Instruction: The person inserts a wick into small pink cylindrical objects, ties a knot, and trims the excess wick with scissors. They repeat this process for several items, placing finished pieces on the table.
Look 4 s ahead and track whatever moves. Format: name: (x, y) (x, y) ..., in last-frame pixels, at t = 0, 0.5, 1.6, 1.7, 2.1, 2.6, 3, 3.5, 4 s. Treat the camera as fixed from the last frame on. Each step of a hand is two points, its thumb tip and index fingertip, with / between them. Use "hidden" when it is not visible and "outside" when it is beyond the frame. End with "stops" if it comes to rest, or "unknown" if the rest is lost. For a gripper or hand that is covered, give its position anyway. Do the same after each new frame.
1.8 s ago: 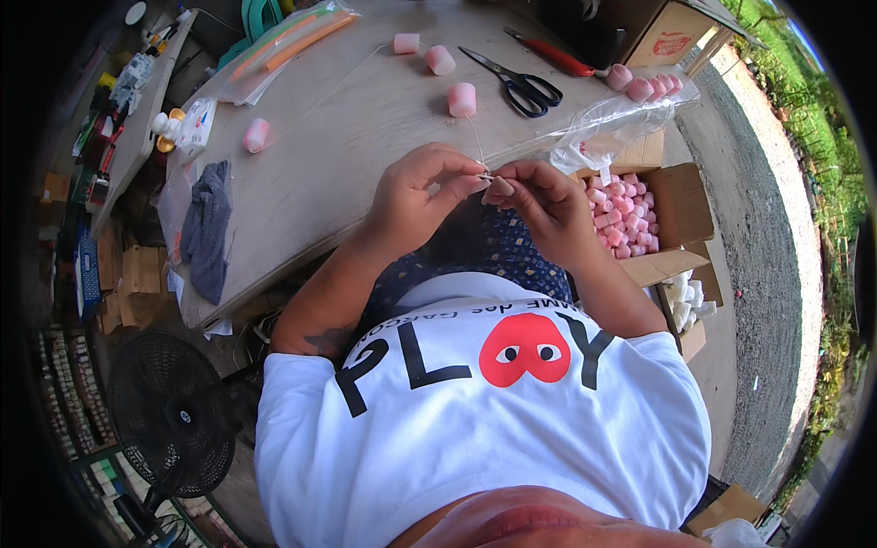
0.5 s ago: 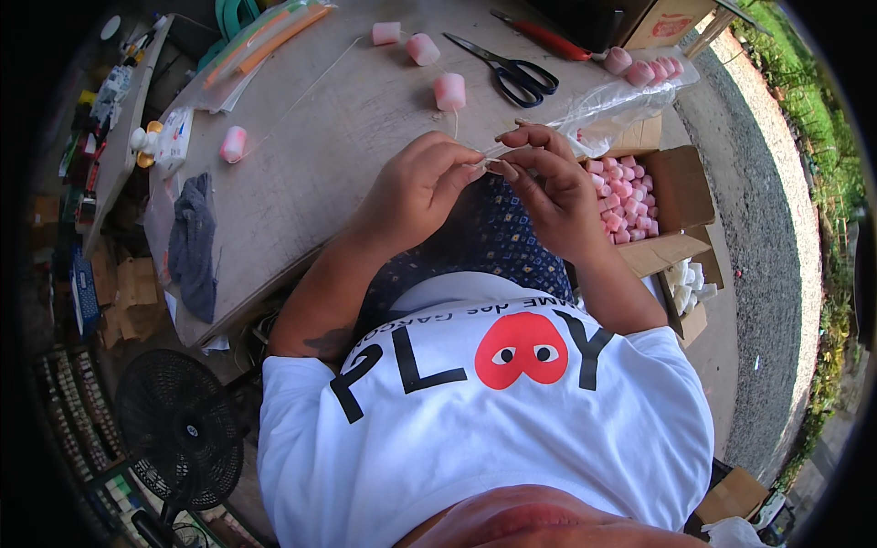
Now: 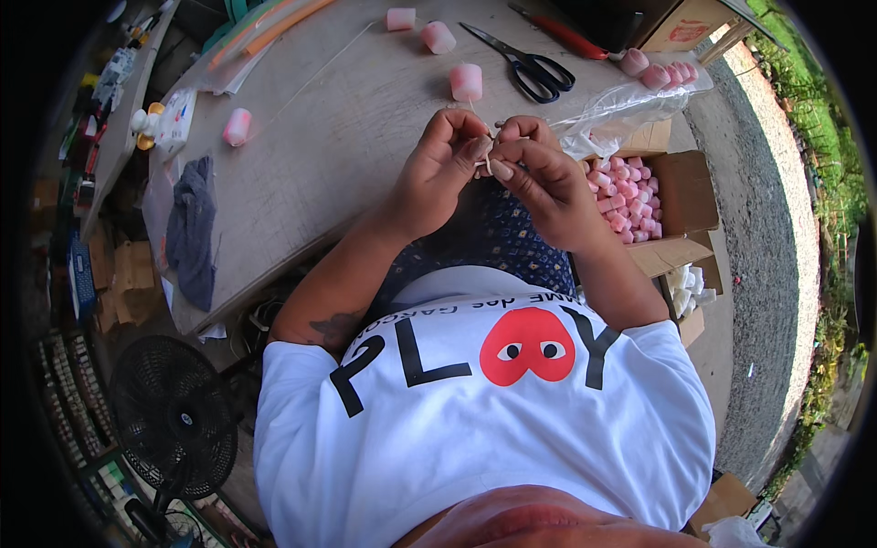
black-handled scissors: (525, 66) (525, 66) (525, 66) (525, 66) (525, 66) (525, 66) (525, 66) (518, 62) (563, 89)
small pink candle: (466, 82) (466, 82) (466, 82) (466, 82) (471, 86) (466, 80) (250, 72) (355, 98) (421, 114)
white wick string: (488, 158) (483, 140) (476, 137) (477, 140) (465, 150) (511, 126) (394, 49) (429, 77) (487, 75)
left hand: (478, 139)/(482, 137) (483, 145)/(468, 145) (483, 147)/(466, 156) (482, 153)/(464, 161) (427, 89)/(463, 69) (461, 106)/(469, 54) (278, 106)/(249, 12) (404, 111)/(365, 70) (449, 130)/(424, 93)
right hand: (492, 176)/(488, 162) (491, 171)/(488, 157) (490, 177)/(493, 150) (494, 176)/(492, 157) (515, 188)/(512, 173) (480, 109)/(474, 73) (436, 67)/(430, 59) (545, 77)/(548, 72) (575, 127)/(567, 101)

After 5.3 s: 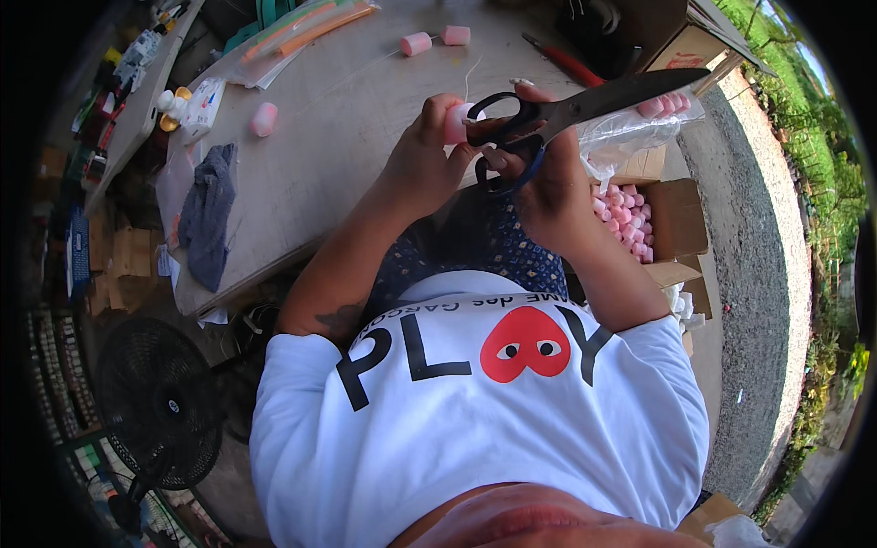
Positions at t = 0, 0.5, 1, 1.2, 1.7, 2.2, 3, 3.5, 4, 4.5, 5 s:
black-handled scissors: (548, 121) (468, 198) (533, 151) (654, 142) (576, 110) (559, 94) stops
small pink candle: (458, 123) (378, 92) (397, 96) (521, 190) hidden hidden hidden hidden hidden hidden hidden
white wick string: (469, 79) (429, 108) (451, 90) (446, 101) (446, 99) (471, 131) (469, 126) (465, 123) (462, 121) (487, 143) (488, 152)
left hand: (481, 143)/(456, 103) (357, 84)/(413, 73) (417, 96)/(416, 92) (518, 221)/(493, 191) (396, 154)/(389, 134) (461, 172)/(450, 171) (487, 156)/(493, 148) (487, 146)/(489, 144) (476, 151)/(478, 140) (476, 131)/(492, 135) (484, 139)/(476, 144)
right hand: (512, 155)/(539, 84) (494, 220)/(446, 213) (511, 181)/(505, 160) (626, 154)/(623, 129) (579, 132)/(588, 106) (466, 193)/(453, 157) (518, 162)/(519, 152) (506, 153)/(498, 151) (505, 154)/(503, 151) (489, 158)/(492, 150) (503, 162)/(488, 159)

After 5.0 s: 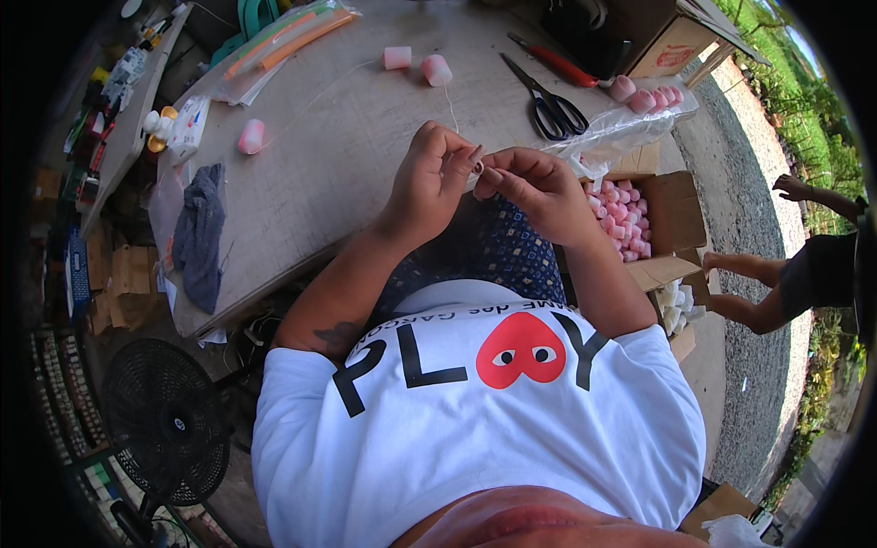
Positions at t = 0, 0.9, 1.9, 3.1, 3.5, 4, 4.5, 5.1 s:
black-handled scissors: (545, 100) (545, 100) (545, 100) (557, 118) (702, 174) (663, 168) (549, 116) (466, 196)
small pink candle: (436, 70) (436, 70) (464, 75) (441, 132) (455, 132) (451, 130) (456, 128) (382, 103)
white wick string: (476, 164) (458, 136) (494, 119) (480, 119) (487, 120) (486, 128) (471, 128) (451, 129)
left hand: (472, 150)/(464, 155) (471, 154)/(465, 164) (451, 97)/(464, 60) (462, 152)/(448, 113) (474, 150)/(456, 110) (470, 149)/(451, 107) (477, 143)/(451, 105) (355, 95)/(400, 77)
right hand: (492, 174)/(477, 171) (480, 179)/(481, 158) (515, 126)/(513, 97) (562, 143)/(577, 132) (632, 175)/(675, 126) (542, 174)/(560, 121) (487, 171)/(500, 125) (496, 209)/(458, 240)

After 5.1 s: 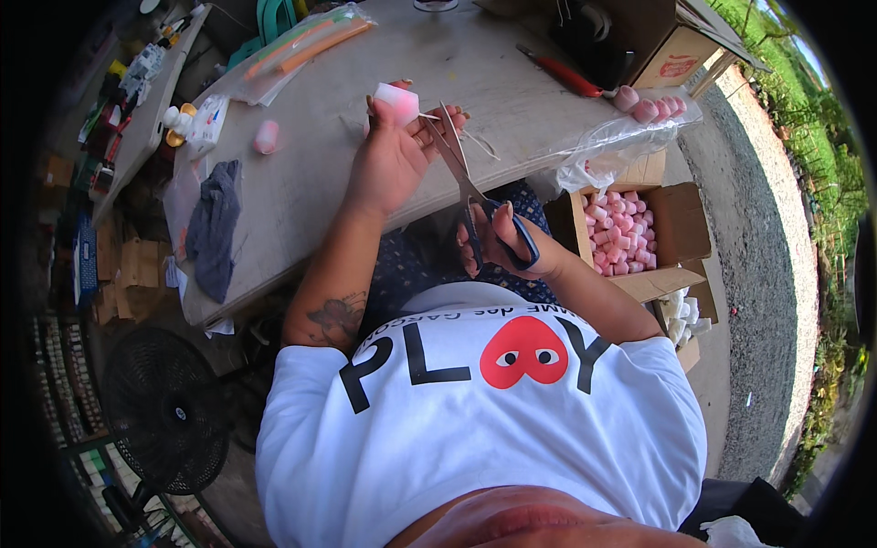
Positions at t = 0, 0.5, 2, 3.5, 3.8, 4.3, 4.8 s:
black-handled scissors: (473, 196) (630, 159) (547, 115) stops
small pink candle: (396, 104) (570, 200) hidden hidden hidden hidden hidden
small pink candle: (380, 128) (380, 128) (379, 131) (397, 104) stops
white wick string: (459, 132) (454, 144) (426, 143) (470, 174) (467, 170) (452, 141) (469, 176)
left hand: (371, 98)/(413, 84) (570, 218)/(561, 167) (392, 164)/(399, 149) (468, 168)/(467, 162) (464, 154)/(469, 151) (472, 169)/(470, 163) (473, 169)/(465, 167)
right hand: (501, 209)/(464, 239) (607, 198)/(604, 186) (453, 172)/(451, 160) (495, 185)/(491, 178) (479, 184)/(471, 182) (477, 187)/(476, 179) (483, 183)/(471, 183)

